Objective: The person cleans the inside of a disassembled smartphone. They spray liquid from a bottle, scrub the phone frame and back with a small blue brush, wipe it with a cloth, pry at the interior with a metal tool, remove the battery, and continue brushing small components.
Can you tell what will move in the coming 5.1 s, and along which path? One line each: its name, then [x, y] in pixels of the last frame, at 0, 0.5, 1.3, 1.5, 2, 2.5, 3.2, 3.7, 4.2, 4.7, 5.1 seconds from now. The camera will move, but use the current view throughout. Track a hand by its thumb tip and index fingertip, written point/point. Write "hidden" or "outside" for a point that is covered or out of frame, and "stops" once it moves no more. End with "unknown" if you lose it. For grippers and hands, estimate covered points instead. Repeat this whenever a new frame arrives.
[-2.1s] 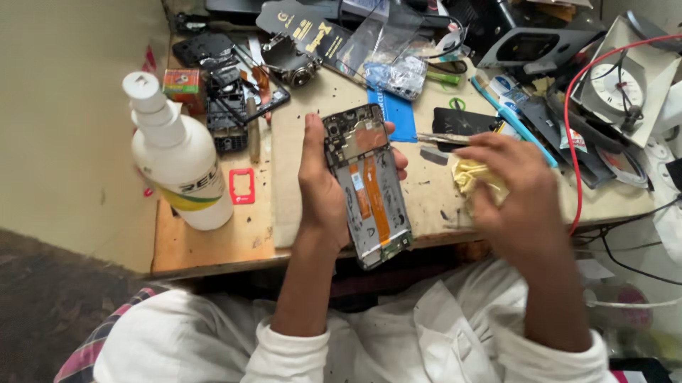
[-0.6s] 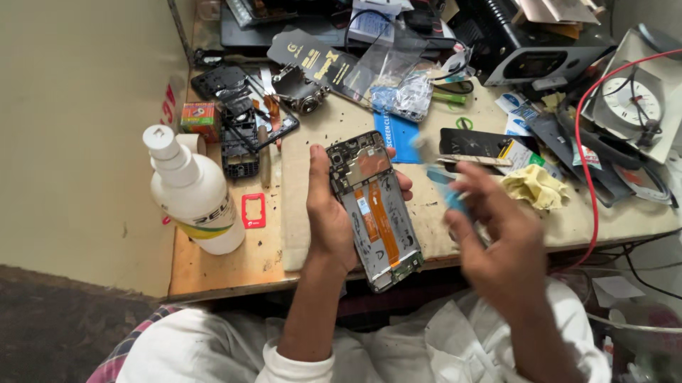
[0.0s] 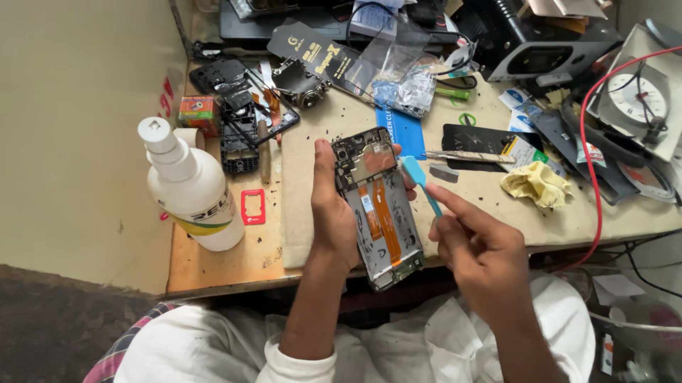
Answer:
disassembled smartphone: [377, 209] [377, 210] [431, 245] [434, 242] [457, 229] [468, 228] [485, 230] [474, 223] [480, 231] [462, 221] [428, 200]
blue toothbrush: [437, 211] [422, 222] [531, 279] [532, 284] [529, 312] [583, 275] [580, 291] [593, 292] [564, 297] [531, 145] [547, 154]
left hand: [313, 144]/[397, 148] [311, 143]/[393, 148] [392, 227]/[424, 258] [479, 316]/[456, 264] [478, 273]/[492, 245] [476, 285]/[502, 257] [495, 280]/[512, 254] [500, 288]/[519, 262] [477, 281]/[507, 259] [466, 271]/[477, 242] [447, 272]/[449, 245]
right hand: [436, 226]/[425, 192] [434, 226]/[422, 195] [520, 265]/[500, 250] [517, 271]/[497, 255] [509, 321]/[529, 277] [562, 306]/[549, 276] [554, 309]/[549, 286] [562, 307]/[554, 275] [552, 313]/[535, 288] [518, 150]/[539, 101] [198, 231]/[157, 56]

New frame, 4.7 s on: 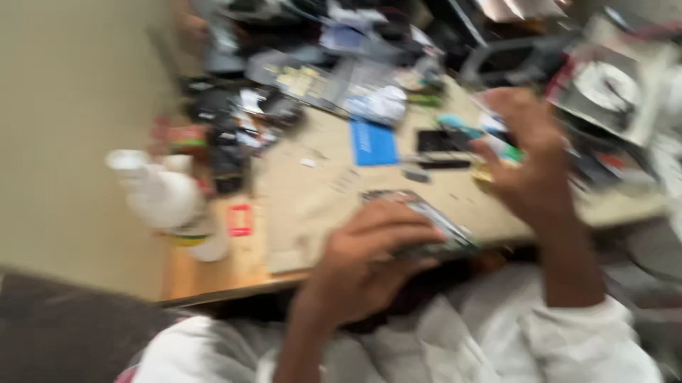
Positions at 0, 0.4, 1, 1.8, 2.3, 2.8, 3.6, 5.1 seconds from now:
disassembled smartphone: [418, 216] [398, 200] [404, 215] [409, 215] [411, 217] [412, 222] [399, 214] [427, 185]
blue toothbrush: [490, 140] [506, 147] [506, 147] [506, 147] [506, 147] [506, 147] [506, 147] [494, 232]
white spray bottle: [174, 202] [168, 198] [650, 351] [459, 351] [480, 322] [445, 353] [216, 189] [216, 189]
left hand: [427, 263]/[431, 234] [421, 268]/[421, 241] [424, 261]/[423, 240] [432, 262]/[438, 238] [425, 267]/[443, 241] [423, 277]/[442, 252] [425, 280]/[438, 264] [435, 210]/[437, 195]
right hand: [478, 146]/[486, 100] [182, 241]/[131, 96] outside [443, 323]/[462, 242] [445, 302]/[484, 245] [414, 348]/[440, 280] [427, 128]/[444, 91] [499, 268]/[497, 275]

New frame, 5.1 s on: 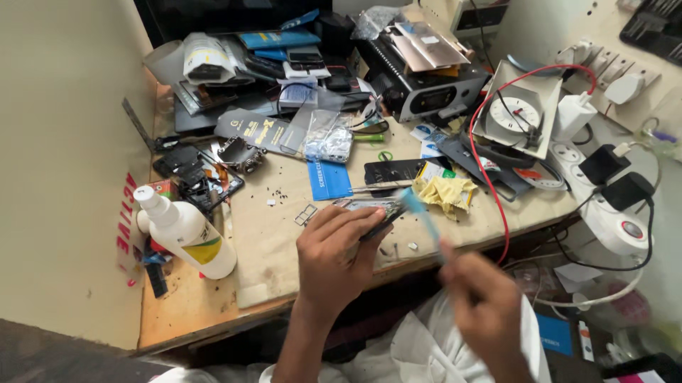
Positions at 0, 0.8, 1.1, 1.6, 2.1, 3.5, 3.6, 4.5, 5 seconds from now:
disassembled smartphone: [371, 211] [373, 226] [378, 229] [375, 236] [369, 241] [362, 248] [363, 248] [363, 242] [361, 240]
blue toothbrush: [439, 245] [449, 246] [460, 252] [443, 260] [442, 261] [459, 287] [461, 288] [435, 319] [433, 318]
left hand: [380, 231]/[379, 217] [377, 241]/[375, 223] [381, 252]/[383, 230] [378, 277]/[392, 250] [374, 281]/[382, 240] [376, 287]/[386, 247] [376, 289]/[387, 249] [370, 284]/[389, 240] [370, 275]/[388, 238]
right hand: [448, 277]/[447, 282] [451, 276]/[453, 247] [477, 268]/[466, 250] [467, 274]/[448, 256] [468, 273]/[445, 264] [478, 302]/[468, 282] [482, 303]/[470, 283] [443, 351]/[447, 316] [445, 351]/[445, 317]

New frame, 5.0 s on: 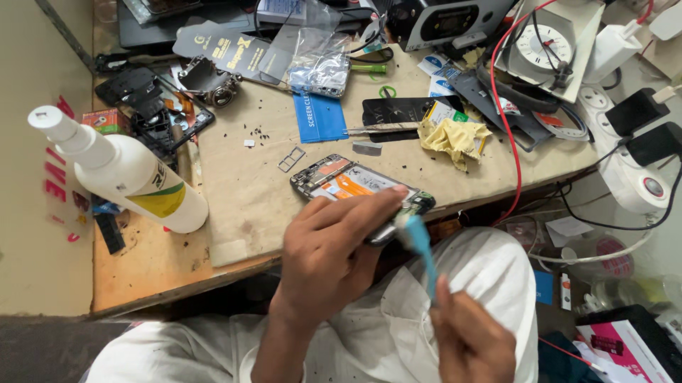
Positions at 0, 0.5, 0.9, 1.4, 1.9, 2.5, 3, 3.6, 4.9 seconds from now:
disassembled smartphone: [360, 191] [355, 189] [353, 188] [359, 198] [359, 192] [293, 221] [290, 219] [289, 215] [305, 174]
blue toothbrush: [432, 277] [442, 255] [436, 256] [464, 256] [432, 271] [361, 266] [394, 242] [352, 241] [407, 181]
left hand: [368, 232]/[394, 190] [368, 224]/[386, 185] [365, 223]/[384, 180] [365, 229]/[367, 191] [370, 229]/[384, 205] [256, 264]/[263, 252] [226, 264]/[232, 251] [234, 261]/[237, 252] [264, 203]/[236, 170]
right hand: [439, 307]/[443, 274] [438, 286]/[444, 252] [439, 288]/[438, 269] [458, 288]/[472, 252] [431, 307]/[435, 274] [373, 306]/[373, 267] [389, 279]/[392, 246] [351, 285]/[347, 265] [416, 214]/[413, 180]

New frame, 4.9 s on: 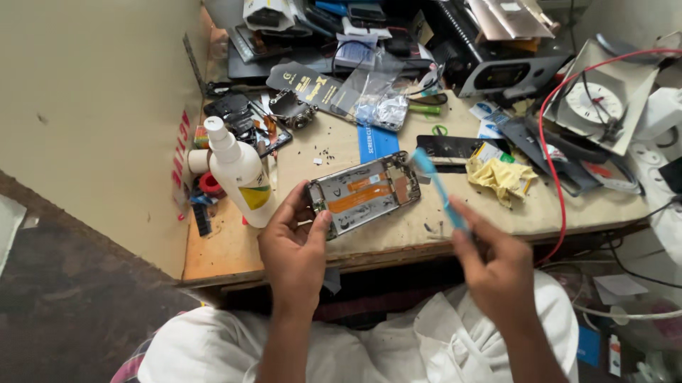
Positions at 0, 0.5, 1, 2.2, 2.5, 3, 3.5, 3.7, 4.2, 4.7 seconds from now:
disassembled smartphone: [362, 195] [378, 199] [379, 202] [365, 198] [371, 200] stops
blue toothbrush: [453, 213] [430, 223] [414, 223] [463, 213] [444, 197] [448, 208] [445, 204] [453, 229] [454, 240] [451, 229]
left hand: [324, 215]/[304, 185] [337, 232]/[324, 203] [336, 232]/[324, 204] [327, 218]/[295, 182] [416, 212]/[385, 147] [414, 215]/[382, 147] [413, 216]/[383, 153] [413, 215]/[383, 154] [408, 217]/[385, 152] [407, 215]/[384, 154]
right hand: [460, 245]/[460, 213] [425, 246]/[426, 209] [416, 253]/[415, 217] [464, 227]/[462, 196] [442, 207]/[436, 179] [451, 231]/[442, 197] [451, 232]/[443, 201] [461, 267]/[452, 229] [456, 266]/[447, 225] [444, 252]/[435, 213]

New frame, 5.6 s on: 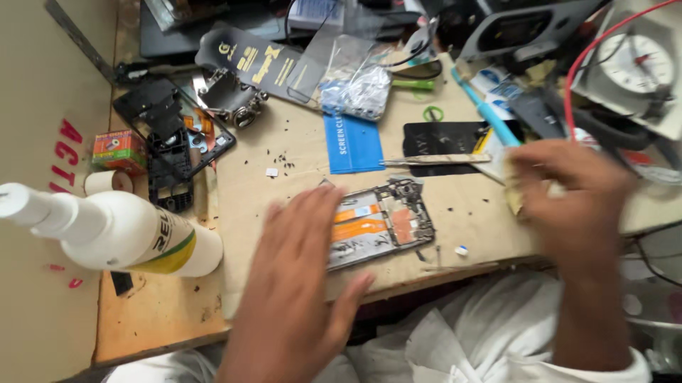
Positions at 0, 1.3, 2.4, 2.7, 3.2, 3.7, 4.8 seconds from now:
disassembled smartphone: [362, 226] [341, 234] [389, 226] [384, 250] [389, 243] [374, 282] [319, 332]
crumpled yellow cloth: [519, 194] [361, 211] [483, 173] stops
left hand: [364, 275]/[330, 193] [327, 274]/[246, 208] [318, 282]/[284, 205] [305, 316]/[325, 275] [318, 303]/[320, 270] [362, 348]/[353, 262] [338, 327]/[324, 282]
right hand: [512, 164]/[514, 154] [369, 211]/[358, 191] [451, 209]/[434, 174] [452, 230]/[437, 206] [451, 221]/[438, 200] [417, 231]/[368, 211] [329, 164]/[317, 159]

